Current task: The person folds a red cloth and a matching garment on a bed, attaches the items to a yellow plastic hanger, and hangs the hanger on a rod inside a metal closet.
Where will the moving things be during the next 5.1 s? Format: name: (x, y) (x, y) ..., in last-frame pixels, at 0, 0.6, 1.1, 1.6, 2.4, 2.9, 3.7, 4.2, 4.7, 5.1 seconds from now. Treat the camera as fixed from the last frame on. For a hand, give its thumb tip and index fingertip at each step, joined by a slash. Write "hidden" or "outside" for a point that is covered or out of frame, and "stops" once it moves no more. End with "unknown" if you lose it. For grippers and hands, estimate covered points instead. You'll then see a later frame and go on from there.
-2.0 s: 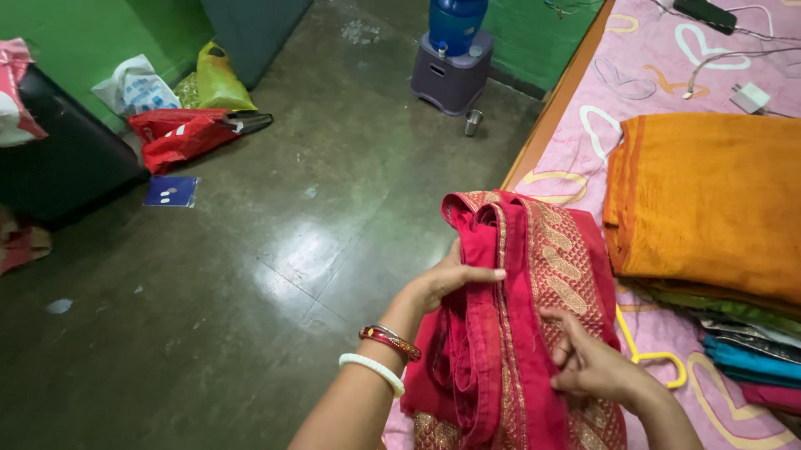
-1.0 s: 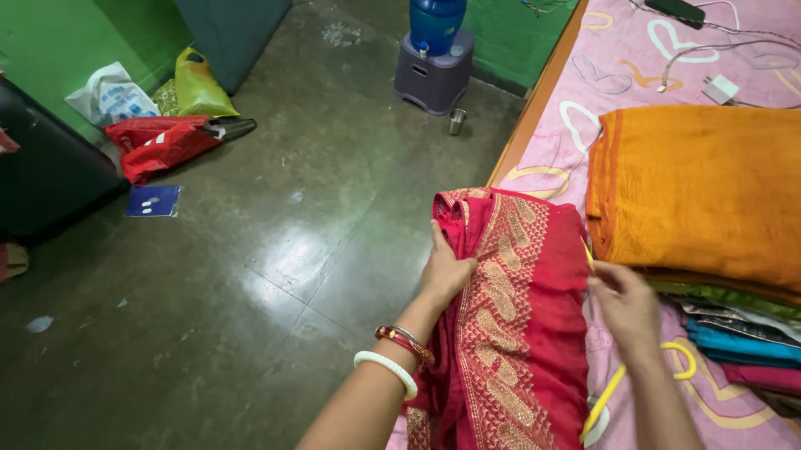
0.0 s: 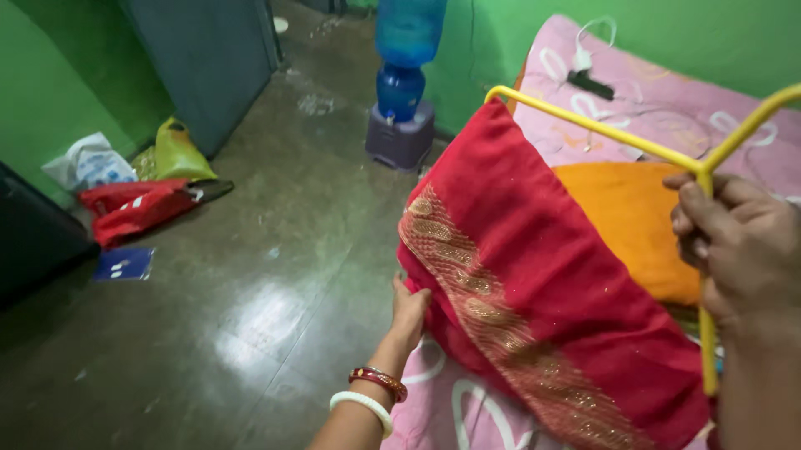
red saree with gold border: (544, 288) (648, 314) (674, 336) (693, 346) (664, 338) (683, 344) outside hidden hidden hidden
yellow plastic hanger: (701, 172) outside outside outside outside hidden hidden hidden hidden hidden
left hand: (429, 290)/(404, 271) (543, 193)/(503, 154) (574, 147)/(554, 132) (647, 180)/(604, 160) outside/(743, 225) outside/(769, 202) unknown
right hand: (686, 190)/(673, 185) (793, 184)/(760, 175) outside outside outside outside unknown

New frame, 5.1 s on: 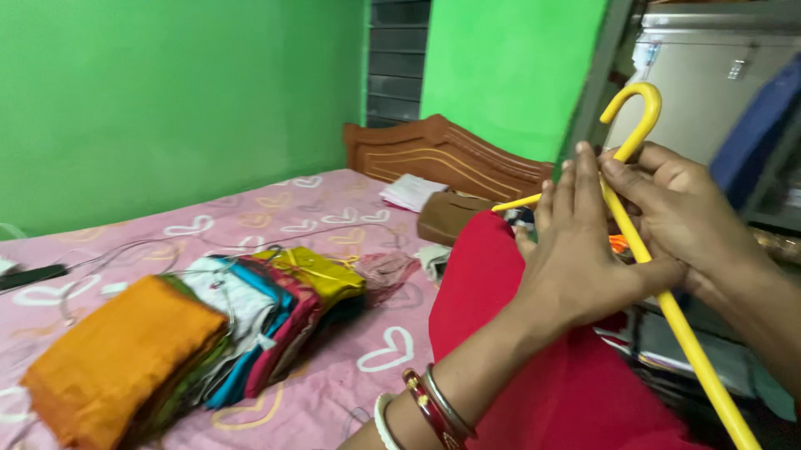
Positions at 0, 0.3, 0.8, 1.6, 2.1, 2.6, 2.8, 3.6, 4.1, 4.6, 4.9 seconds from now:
red saree with gold border: (544, 369) (616, 402) (743, 381) (768, 317) (704, 244) (711, 218) (711, 211) (708, 174) (702, 169) (727, 165) (748, 151)
yellow plastic hanger: (608, 194) (722, 220) outside outside outside (793, 123) (785, 116) (779, 79) (786, 63) outside outside
left hand: (668, 275)/(571, 157) outside/(694, 212) outside outside outside/(780, 169) (794, 226)/(769, 164) outside/(772, 158) (768, 169)/(760, 148) (736, 144)/(747, 122) (749, 116)/(758, 106) (773, 101)/(784, 89)
right hand: (612, 162)/(592, 162) (724, 187)/(703, 193) outside outside outside (798, 105)/(797, 106) (791, 98)/(789, 97) (788, 53)/(787, 57) (796, 42)/outside outside outside

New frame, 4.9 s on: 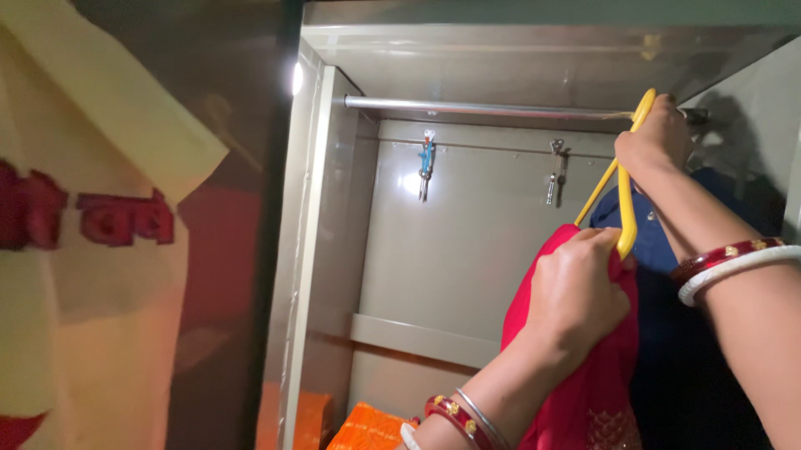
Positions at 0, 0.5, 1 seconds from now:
red saree with gold border: (578, 363) (600, 320) (586, 293)
yellow plastic hanger: (622, 169) (640, 139) (632, 148)
left hand: (612, 283)/(625, 260) (644, 238)/(652, 222) (630, 236)/(635, 210)
right hand: (632, 135)/(658, 109) (649, 109)/(671, 82) (631, 118)/(663, 72)

